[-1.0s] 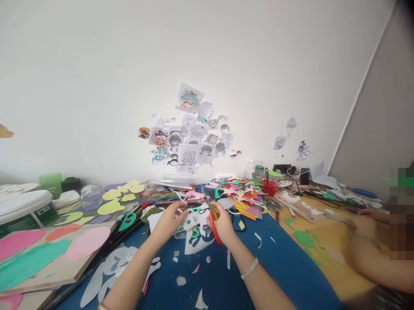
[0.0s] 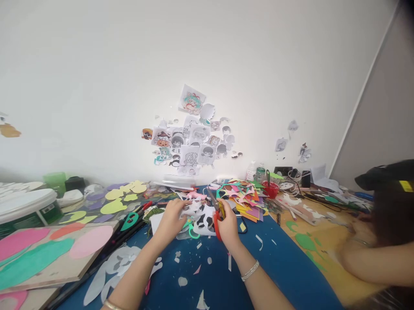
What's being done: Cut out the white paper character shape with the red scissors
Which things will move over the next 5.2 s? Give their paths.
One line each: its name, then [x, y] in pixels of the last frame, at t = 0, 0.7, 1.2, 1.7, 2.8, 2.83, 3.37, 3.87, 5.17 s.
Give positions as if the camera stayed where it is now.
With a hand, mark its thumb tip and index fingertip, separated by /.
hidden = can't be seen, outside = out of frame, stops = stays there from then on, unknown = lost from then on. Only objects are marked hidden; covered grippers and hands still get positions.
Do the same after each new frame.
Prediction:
red and yellow scissors: [217, 216] [219, 217] [218, 216] [192, 243] [213, 219] [214, 219] [218, 216] hidden hidden
white paper character cutout: [201, 217] [198, 204] [194, 204] [196, 211] [196, 217] [197, 216] [204, 211] [206, 208] [197, 204]
left hand: [183, 215]/[192, 205] [184, 203]/[195, 197] [184, 203]/[188, 202] [201, 217]/[197, 211] [195, 207]/[189, 202] [194, 205]/[186, 201] [208, 220]/[203, 230] [206, 211]/[203, 218] [196, 207]/[195, 210]
right hand: [216, 214]/[216, 200] [215, 213]/[216, 199] [219, 214]/[218, 201] [196, 232]/[190, 229] [202, 219]/[205, 206] [203, 219]/[206, 206] [208, 211]/[212, 202] unknown

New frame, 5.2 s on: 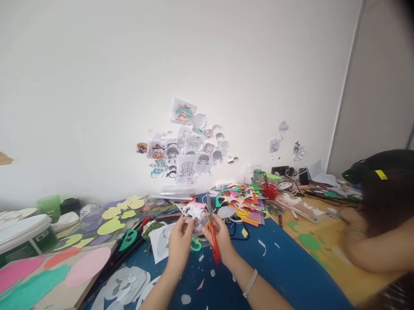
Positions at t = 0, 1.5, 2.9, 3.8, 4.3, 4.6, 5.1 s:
red and yellow scissors: hidden [206, 238] [206, 239] [204, 241] [204, 242] [203, 243] [201, 246]
left hand: [195, 218]/[194, 221] [182, 211]/[180, 216] [180, 212]/[179, 222] [180, 210]/[184, 208] [176, 216]/[180, 209] [173, 217]/[179, 214] [173, 216]/[179, 216]

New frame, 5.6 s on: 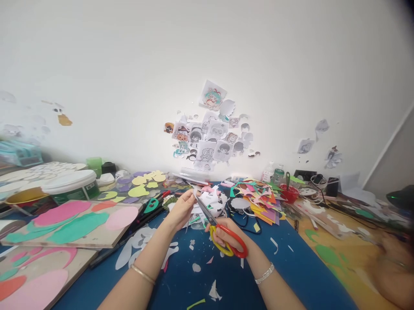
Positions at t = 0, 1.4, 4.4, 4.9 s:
left hand: [196, 194]/[199, 196] [199, 197]/[204, 197] [205, 197]/[208, 201] [206, 197]/[209, 199]

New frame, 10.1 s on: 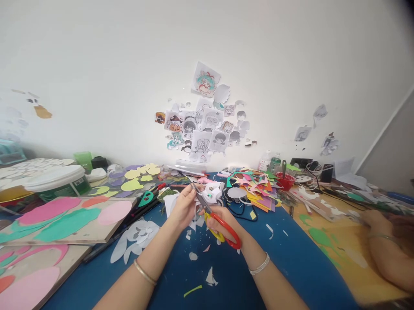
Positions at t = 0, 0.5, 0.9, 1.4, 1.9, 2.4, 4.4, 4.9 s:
red and yellow scissors: [213, 217] [213, 216] [214, 216] [214, 216] [214, 215] [213, 213] [226, 205] [225, 206]
white paper character cutout: [208, 195] [208, 195] [209, 195] [209, 195] [208, 195] [208, 196] [212, 196] [214, 203]
left hand: [197, 188]/[201, 191] [200, 189]/[201, 190] [197, 187]/[203, 189] [200, 186]/[205, 187] [201, 186]/[206, 187] [199, 184]/[204, 188] [211, 193]/[211, 198] [214, 199]/[214, 205]
right hand: [209, 220]/[199, 218] [207, 218]/[200, 217] [206, 217]/[201, 216] [206, 213]/[202, 212] [208, 212]/[201, 216] [207, 209]/[205, 218] [216, 200]/[218, 191] [215, 202]/[218, 191]

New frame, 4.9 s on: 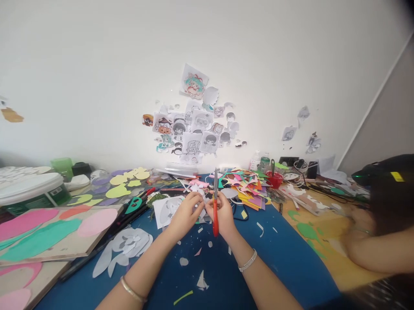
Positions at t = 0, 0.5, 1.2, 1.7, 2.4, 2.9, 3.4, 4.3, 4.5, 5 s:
red and yellow scissors: [215, 208] [215, 207] [219, 206] [223, 203] [210, 217] stops
white paper character cutout: [204, 206] [204, 208] [206, 211] [207, 212] [197, 214] [196, 216] [196, 218] [193, 219] [193, 218] [187, 207]
left hand: [204, 202]/[204, 207] [202, 205]/[203, 212] [203, 208]/[204, 215] [206, 208]/[207, 215] [195, 192]/[194, 203] [196, 196]/[196, 203] [196, 197]/[197, 203] [192, 198]/[190, 204] [189, 196]/[189, 202] [185, 188]/[183, 184]
right hand: [205, 205]/[209, 193] [206, 204]/[210, 192] [209, 203]/[214, 190] [213, 199]/[219, 188] [197, 216]/[197, 204] [195, 217]/[197, 207] [197, 215]/[198, 208] [196, 217]/[198, 205] [196, 217]/[197, 204] [198, 218]/[201, 201]

